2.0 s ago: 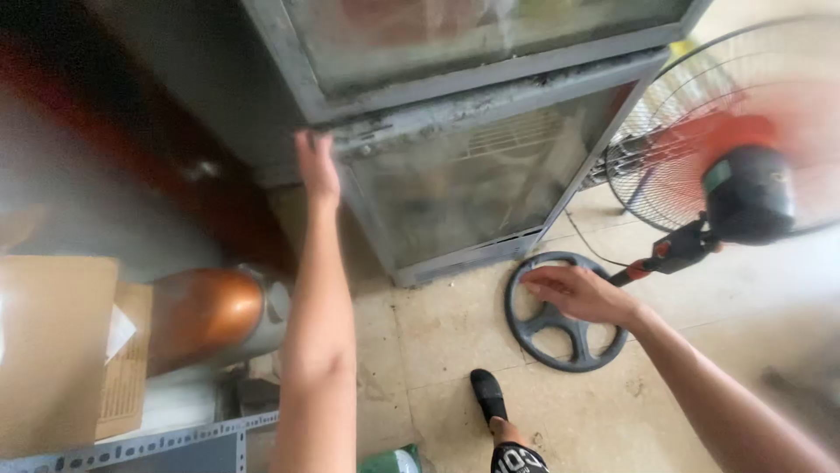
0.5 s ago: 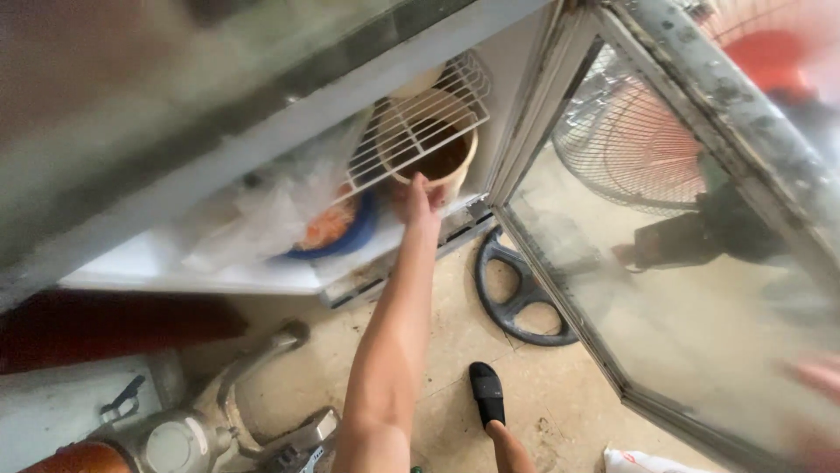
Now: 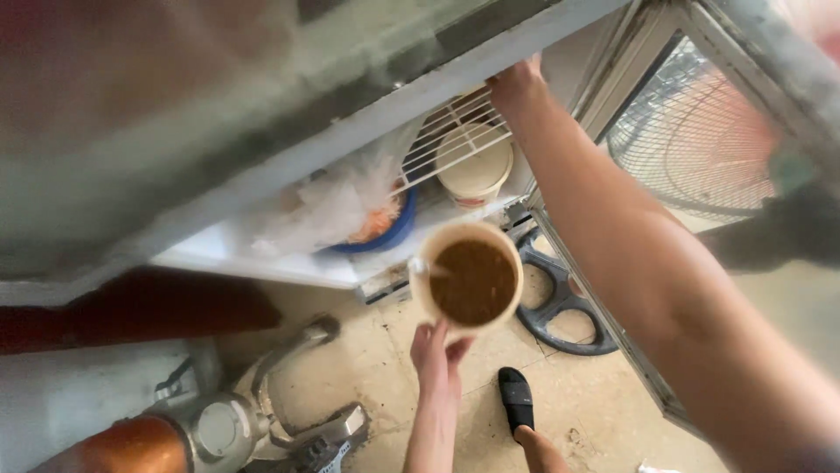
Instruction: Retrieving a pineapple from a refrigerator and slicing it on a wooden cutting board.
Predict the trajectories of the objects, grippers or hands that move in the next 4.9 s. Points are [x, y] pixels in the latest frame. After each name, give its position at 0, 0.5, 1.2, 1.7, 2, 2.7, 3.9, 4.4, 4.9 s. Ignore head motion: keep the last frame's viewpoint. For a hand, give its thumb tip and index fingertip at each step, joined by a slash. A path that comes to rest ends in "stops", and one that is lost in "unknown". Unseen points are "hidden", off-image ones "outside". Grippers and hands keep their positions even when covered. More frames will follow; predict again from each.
glass refrigerator door: [715, 223] [715, 223] [715, 223] [715, 223] [715, 223] [715, 223] [715, 223] outside outside
cream tub of brown sauce: [466, 279] [430, 380] [430, 382] [434, 379] [433, 368] [431, 272] [473, 176] stops
cream tub with red contents: [470, 92] [468, 104] [490, 105] [470, 81] [458, 77] stops
cream tub of pineapple: [474, 177] [474, 177] [474, 177] [474, 177] [474, 177] [509, 227] [547, 344] outside outside
round cream lid: [474, 158] [474, 158] [474, 158] [474, 158] [474, 158] [506, 211] [552, 330] outside outside
left hand: [442, 319]/[441, 327] [411, 430]/[404, 431] [413, 438]/[403, 434] [417, 430]/[411, 427] [416, 415]/[411, 413] [418, 310]/[417, 313] [511, 360]/[500, 356] outside outside
right hand: [504, 9]/[490, 9] [511, 43]/[503, 39] [534, 63]/[521, 63] [522, 51]/[510, 52] [487, 188]/[482, 205] [529, 238]/[528, 239] [587, 356]/[577, 356] outside outside

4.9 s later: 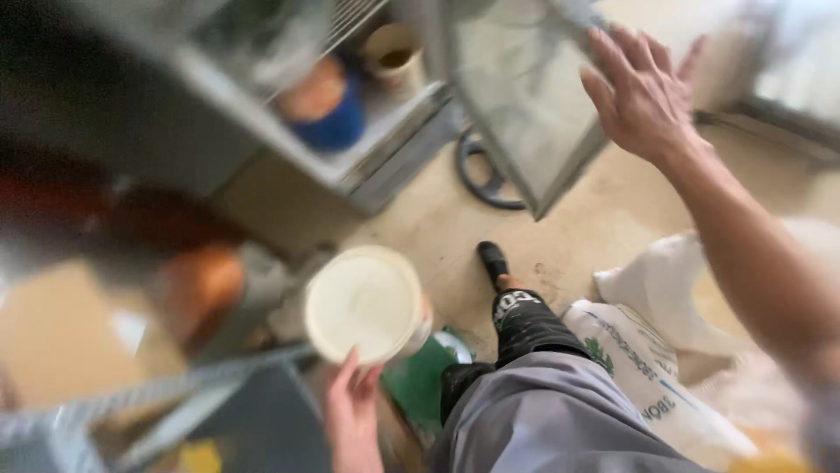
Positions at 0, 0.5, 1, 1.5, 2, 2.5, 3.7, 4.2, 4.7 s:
glass refrigerator door: [525, 99] [487, 162] [487, 162] [487, 162] [487, 162] [487, 162] [546, 73] [461, 54] outside
cream tub of pineapple: [373, 310] [290, 411] outside outside [255, 409] hidden hidden hidden outside
round cream lid: [364, 305] [244, 463] outside outside [338, 172] [370, 14] [397, 33] hidden hidden
left hand: [354, 354]/[352, 347] [346, 395]/[349, 399] outside outside [270, 361]/[263, 356] [254, 235]/[255, 239] unknown
right hand: [592, 84]/[599, 49] [336, 271]/[324, 255] [226, 472]/[229, 464] outside [399, 165]/[407, 176] [409, 53]/[408, 64] [603, 196]/[613, 148] [502, 209]/[482, 196] outside/[725, 9]

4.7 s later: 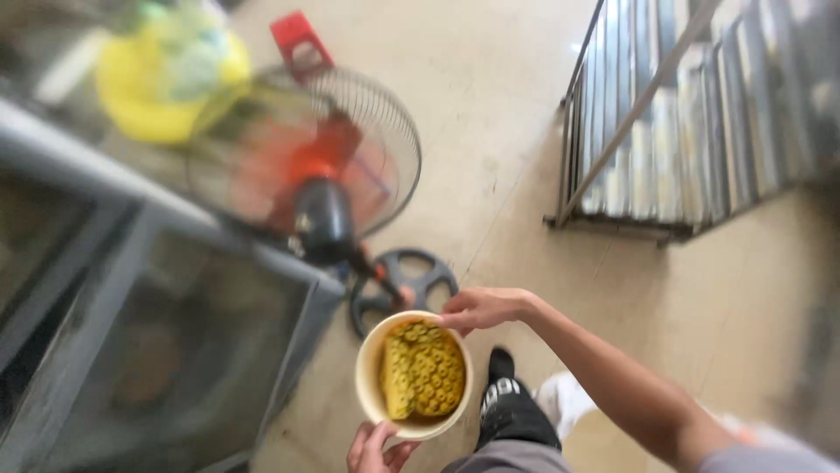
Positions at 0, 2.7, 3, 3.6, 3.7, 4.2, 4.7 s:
cream tub of pineapple: [413, 374] outside outside outside outside outside outside
right hand: [433, 318]/[440, 337] outside outside outside outside outside outside

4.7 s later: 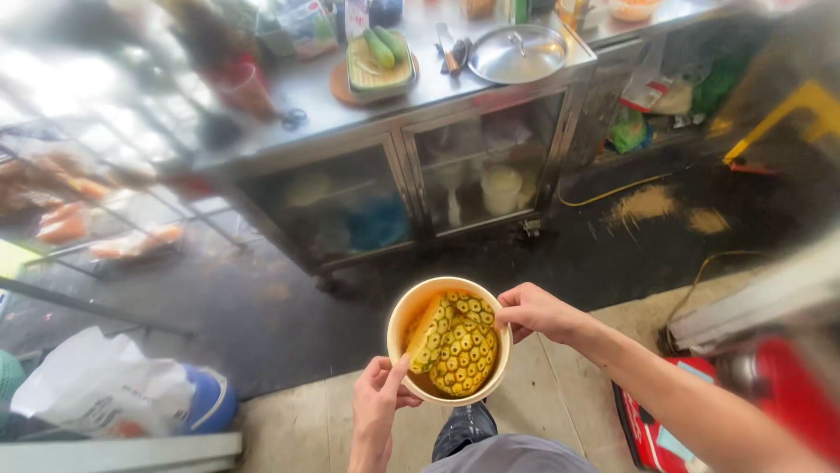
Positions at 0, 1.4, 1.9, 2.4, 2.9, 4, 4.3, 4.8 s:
cream tub of pineapple: [449, 340] outside outside outside outside hidden hidden hidden
woven tray with cucumbers: [379, 62] [371, 30] [374, 56] [391, 24] outside outside outside outside
left hand: [404, 361]/[408, 365] [348, 63]/[344, 75] [347, 42]/[341, 61] [359, 11]/[355, 24] [510, 32]/[500, 37] [530, 42]/[527, 50] [514, 74]/[505, 78] [500, 86]/[490, 91]
right hand: [498, 324]/[494, 326] outside [414, 67]/[420, 72] [440, 44]/[445, 48] [573, 43]/[572, 45] [588, 34]/[580, 34] [579, 43]/[568, 51] [592, 60]/[584, 73]

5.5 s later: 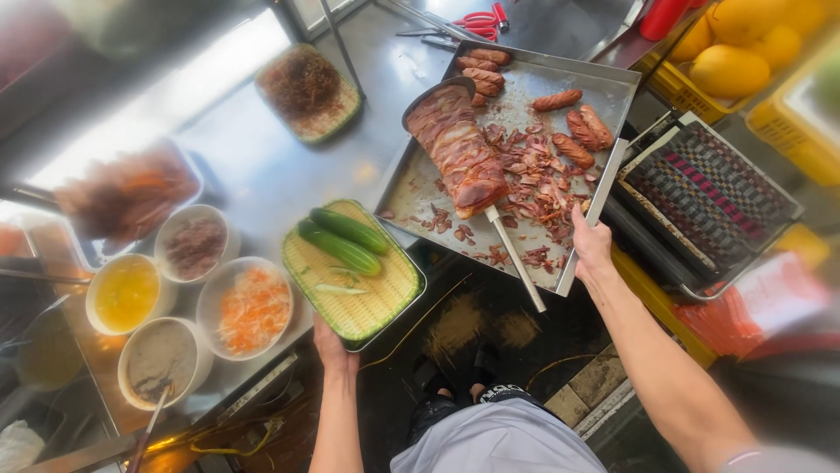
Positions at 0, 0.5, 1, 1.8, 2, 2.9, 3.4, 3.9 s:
woven tray with cucumbers: [353, 271] [340, 260] [309, 256] stops
steel tray of sausages and sliced meat: [512, 164] [538, 198] [536, 196] [577, 265] [595, 265] [597, 252] [525, 207] [520, 172]
kebab meat on a spit: [458, 148] [486, 182] [480, 185] [511, 236] [521, 236] [529, 193] [493, 155] [477, 134]
metal tongs: [446, 42] [446, 42] [446, 42] [446, 42] [446, 42] [403, 165] [368, 140] [368, 140]
long metal rod: [433, 20] [433, 20] [433, 20] [433, 20] [433, 20] [351, 145] stops
left hand: [325, 303]/[331, 290] [304, 287]/[314, 291] [292, 294]/[299, 294] [464, 182]/[466, 202] [493, 169]/[480, 203] [453, 188]/[452, 191] [416, 282]/[423, 297] [489, 274]/[486, 280]
right hand: [576, 206]/[570, 210] [597, 251]/[592, 251] [594, 246]/[594, 245] [656, 351]/[655, 343] [680, 351]/[677, 346] [697, 324]/[680, 321] [566, 280]/[560, 276] [510, 254]/[497, 222]

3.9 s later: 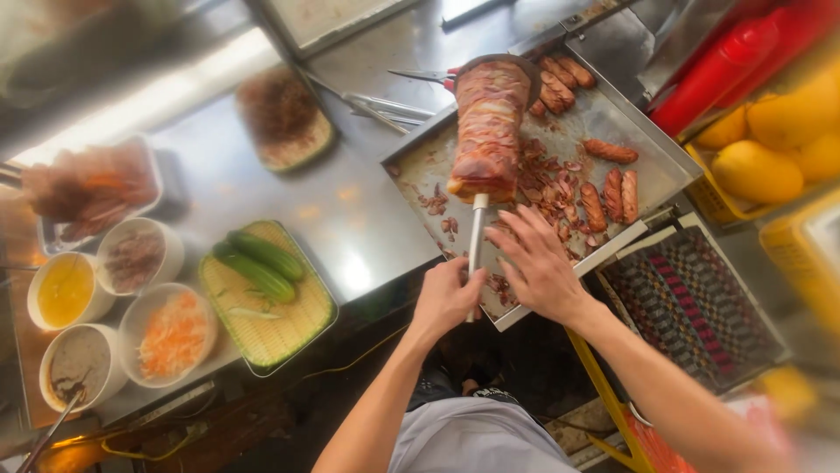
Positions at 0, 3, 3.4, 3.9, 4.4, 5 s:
kebab meat on a spit: [488, 131] outside outside outside hidden hidden
right hand: [512, 258]/[506, 223] outside outside outside [141, 344]/[159, 327] [292, 331]/[295, 319]

